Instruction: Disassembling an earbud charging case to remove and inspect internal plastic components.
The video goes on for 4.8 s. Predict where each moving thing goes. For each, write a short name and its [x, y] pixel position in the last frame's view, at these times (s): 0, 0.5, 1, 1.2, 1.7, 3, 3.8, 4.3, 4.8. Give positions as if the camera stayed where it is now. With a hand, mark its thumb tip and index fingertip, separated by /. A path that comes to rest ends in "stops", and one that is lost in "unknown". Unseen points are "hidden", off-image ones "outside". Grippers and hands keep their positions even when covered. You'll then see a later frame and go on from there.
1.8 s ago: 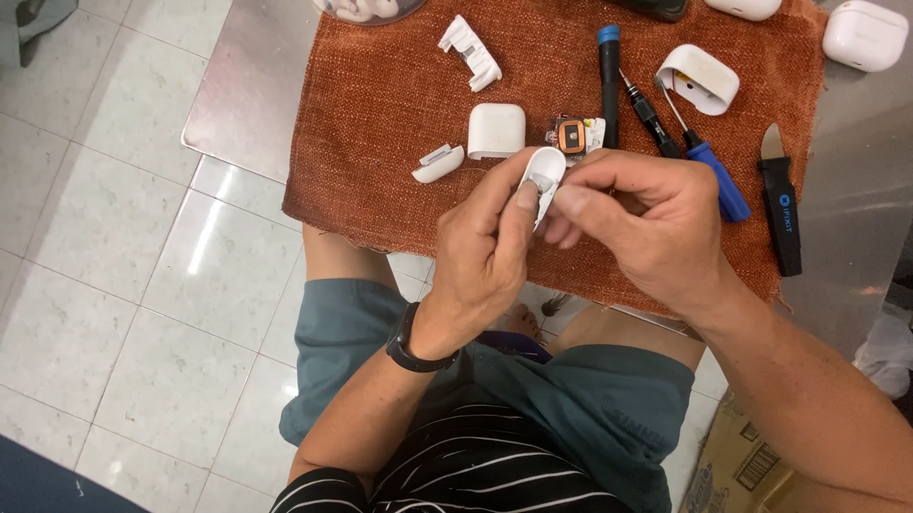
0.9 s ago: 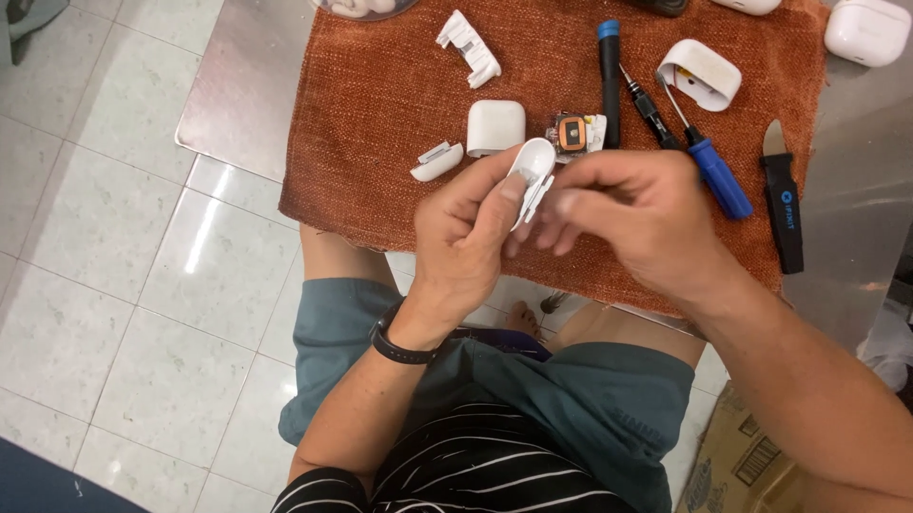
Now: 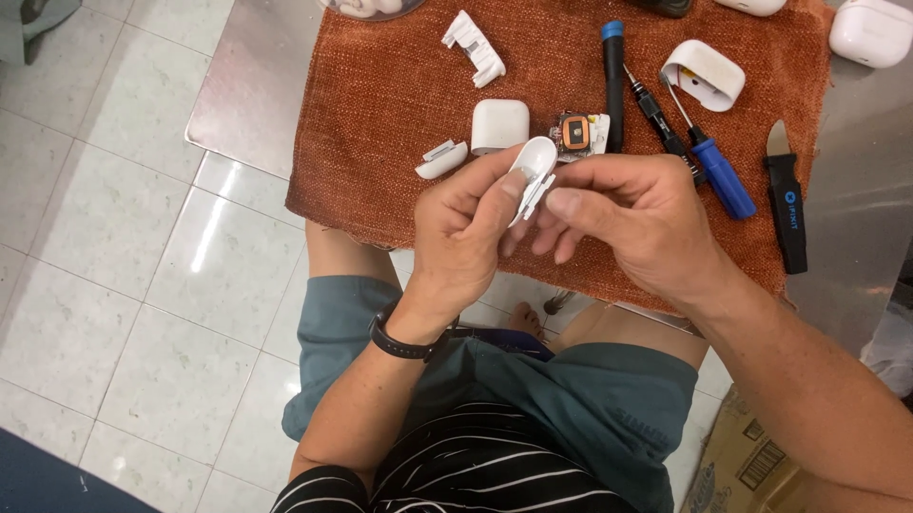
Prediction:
white charging case lid with metal hinge: [531, 175] [541, 178] [556, 182] [545, 177] [536, 194] [546, 168] [540, 164] stops
left hand: [516, 175]/[540, 149] [529, 182]/[551, 155] [534, 195]/[559, 163] [531, 186]/[548, 155] [528, 189]/[553, 164] [543, 186]/[557, 163] [548, 181]/[550, 171] [549, 186]/[541, 182] [531, 167]/[543, 168]
right hand: [550, 199]/[531, 200] [544, 197]/[531, 205] [543, 193]/[537, 204] [546, 198]/[534, 205] [550, 202]/[560, 211] [555, 189]/[540, 186] [561, 180]/[551, 187] stops

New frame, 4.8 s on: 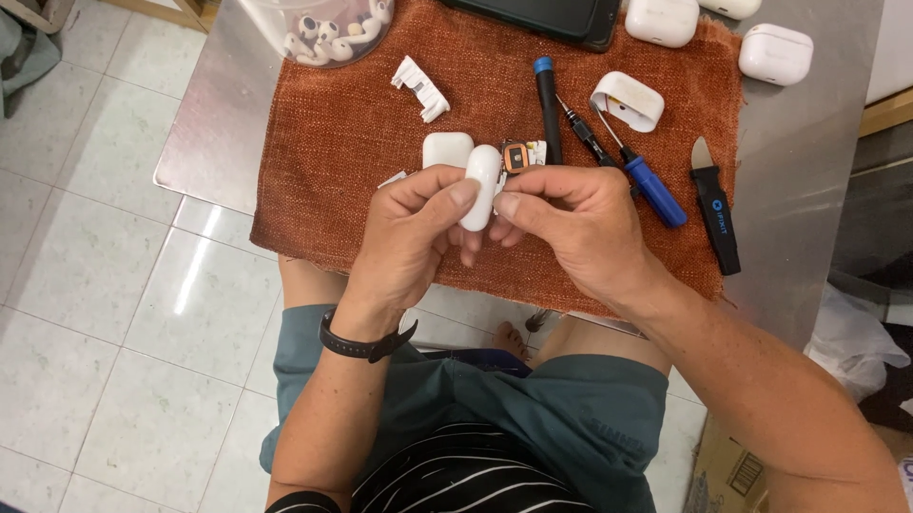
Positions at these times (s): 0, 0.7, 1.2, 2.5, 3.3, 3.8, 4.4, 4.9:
white charging case lid with metal hinge: [481, 187] [491, 178] [505, 171] [504, 154] [506, 158] [510, 170] [488, 176] [341, 166]
left hand: [476, 189]/[489, 189] [496, 190]/[497, 174] [506, 174]/[515, 157] [514, 182]/[492, 128] [508, 180]/[493, 133] [512, 181]/[535, 161] [472, 190]/[475, 148] [329, 185]/[364, 183]
right hand: [499, 204]/[491, 208] [506, 193]/[491, 191] [525, 190]/[499, 176] [521, 183]/[502, 188] [523, 185]/[506, 191] [517, 192]/[498, 183] [667, 106]/[645, 117] [659, 96]/[668, 74]

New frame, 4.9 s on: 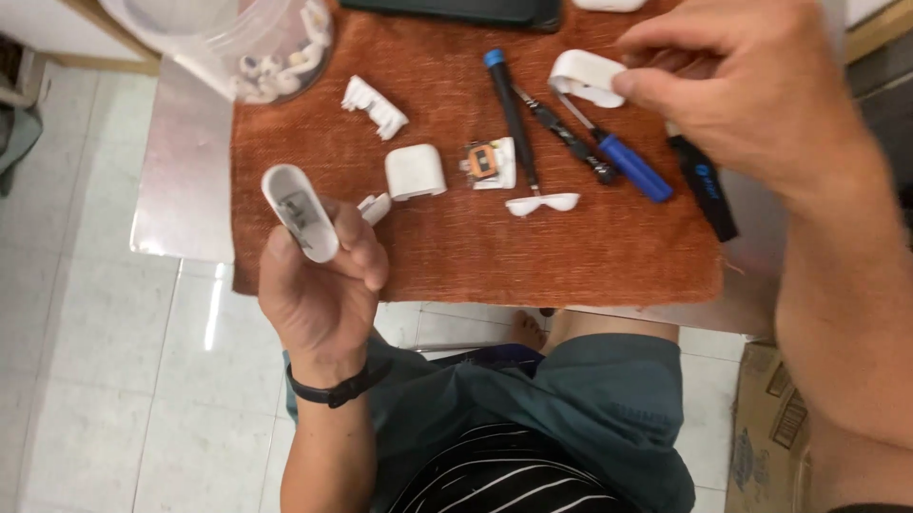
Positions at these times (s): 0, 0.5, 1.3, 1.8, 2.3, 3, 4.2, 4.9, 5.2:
white charging case lid with metal hinge: [300, 212] [250, 192] [263, 194] [325, 211] [388, 234] [291, 290] [359, 278] [441, 256] [440, 251]
white plastic lid liner with two hollows: [542, 204] [542, 204] [542, 204] [542, 204] [543, 202] [507, 184] [715, 50] [449, 254] [457, 247]
open white wide charging case body: [588, 77] [589, 76] [622, 43] [605, 63] [592, 76] stops
left hand: [289, 234]/[327, 224] [233, 211]/[260, 184] [241, 213]/[233, 161] [295, 228]/[302, 162] [350, 245]/[376, 181] [270, 297]/[303, 296] [346, 299]/[370, 259] [428, 280]/[455, 231] [448, 277]/[456, 219]
right hand: [620, 73]/[625, 48] [612, 110]/[597, 54] [624, 41]/[634, 47] [603, 74]/[615, 28] [557, 197]/[545, 190] [515, 199]/[517, 205] [739, 40]/[730, 21] [450, 291]/[461, 278] [449, 284]/[460, 279]

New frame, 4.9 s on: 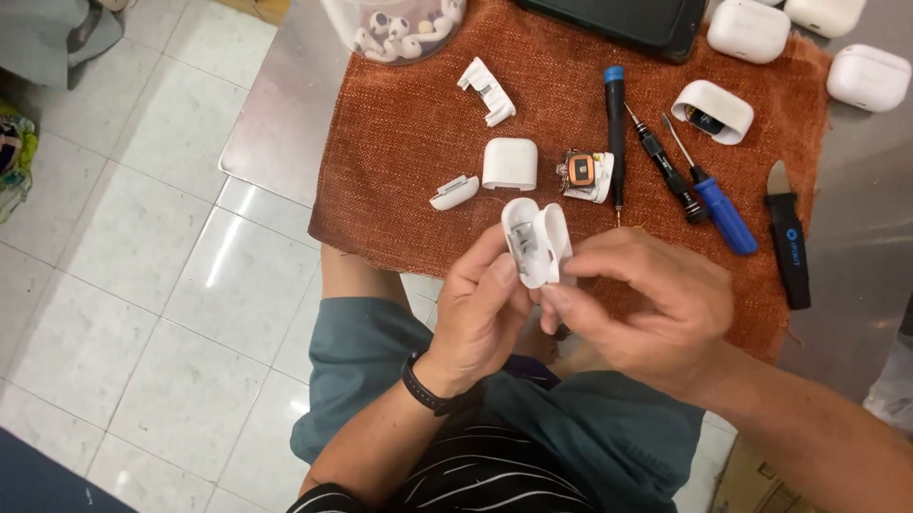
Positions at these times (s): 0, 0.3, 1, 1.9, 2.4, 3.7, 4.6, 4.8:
white charging case lid with metal hinge: [525, 245] [534, 238] [541, 232] [559, 224] [562, 223] [565, 230] [564, 223] [552, 222]
left hand: [511, 264]/[542, 225] [531, 266]/[546, 214] [525, 249]/[549, 213] [528, 231]/[556, 213] [531, 237]/[555, 219] [531, 246]/[547, 217] [533, 243]/[539, 205] [527, 241]/[526, 196]
right hand: [544, 278]/[563, 268] [542, 271]/[557, 269] [539, 259]/[550, 269] [592, 204]/[577, 202] [587, 205]/[574, 201] [558, 238]/[553, 222] [565, 235]/[555, 204] [573, 236]/[558, 190]

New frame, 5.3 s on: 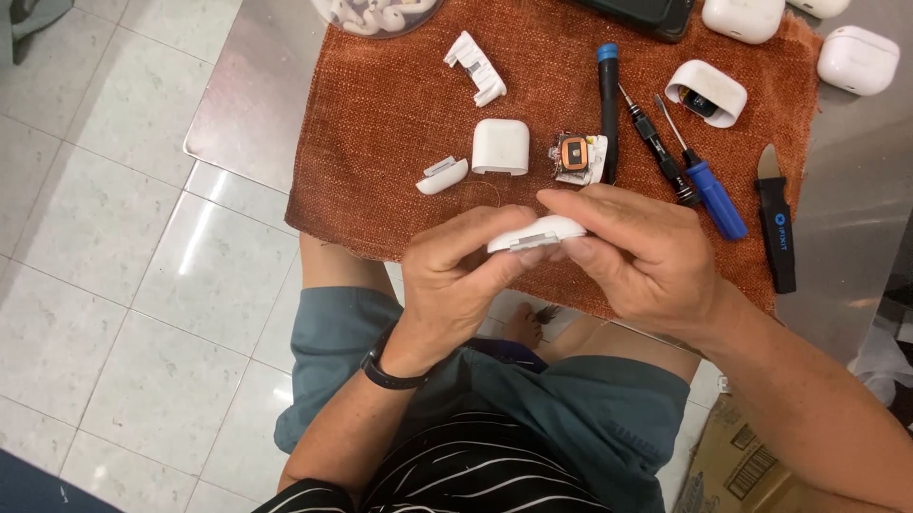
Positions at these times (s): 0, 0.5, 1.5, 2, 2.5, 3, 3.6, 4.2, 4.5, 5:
white charging case lid with metal hinge: [536, 232] [529, 236] [538, 215] [545, 203] [549, 215] [555, 213] [554, 226] [560, 218] stops
white plastic lid liner with two hollows: hidden hidden [538, 228] hidden hidden hidden [560, 226] [568, 219] [564, 218] [560, 219]
left hand: [535, 252]/[533, 216] [531, 252]/[532, 222] [530, 233]/[543, 213] [536, 224]/[537, 194] [532, 237]/[545, 228] [526, 223]/[534, 212] [536, 240]/[545, 202] [567, 266]/[540, 193] [561, 264]/[542, 188] [546, 261]/[536, 190]
right hand: [565, 245]/[550, 190] [562, 238]/[543, 205] [543, 226]/[539, 194] [552, 213]/[553, 174] [559, 222]/[558, 194] [548, 227]/[554, 188] [584, 193]/[562, 172] [577, 186]/[561, 165] [582, 185]/[560, 166] [586, 188]/[560, 169]

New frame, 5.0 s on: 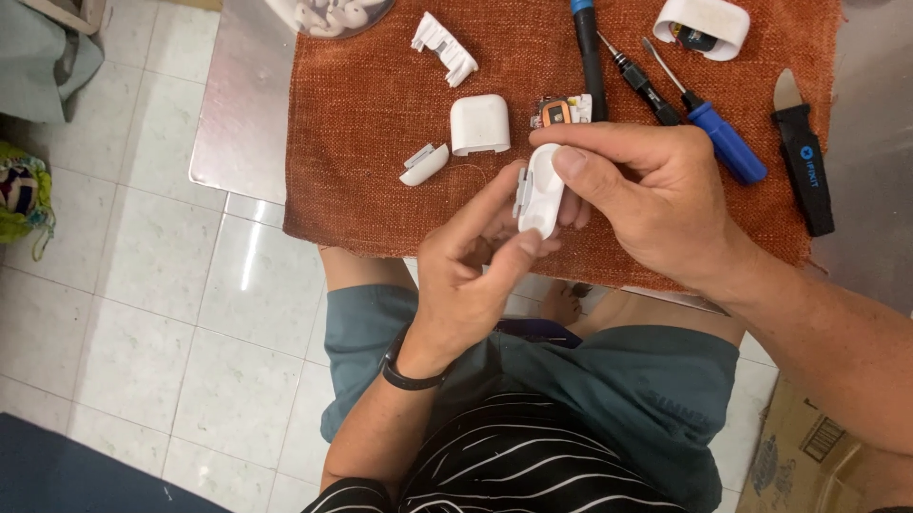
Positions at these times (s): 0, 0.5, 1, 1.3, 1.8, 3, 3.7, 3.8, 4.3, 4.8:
white charging case lid with metal hinge: [536, 192] [524, 184] [553, 193] [555, 195] [543, 177] [553, 178] [545, 169] [541, 168] [531, 194] [536, 196]
white plastic lid liner with two hollows: [542, 192] [530, 184] [559, 192] [561, 193] [547, 178] [560, 184] [540, 193] [537, 194] [524, 200] [528, 199]
left hand: [535, 237]/[515, 165] [522, 207]/[531, 163] [545, 217]/[566, 190] [548, 218]/[568, 203] [543, 198]/[562, 170] [556, 195]/[558, 157] [547, 194]/[529, 145] [533, 191]/[524, 143] [497, 184]/[534, 162] [499, 171]/[548, 164]
right hand: [560, 156]/[536, 140] [552, 178]/[527, 135] [556, 194]/[536, 167] [558, 193]/[538, 174] [568, 172]/[530, 143] [567, 164]/[556, 154] [568, 168]/[552, 129] [553, 179]/[543, 135] [534, 224]/[535, 228] [527, 215]/[544, 245]

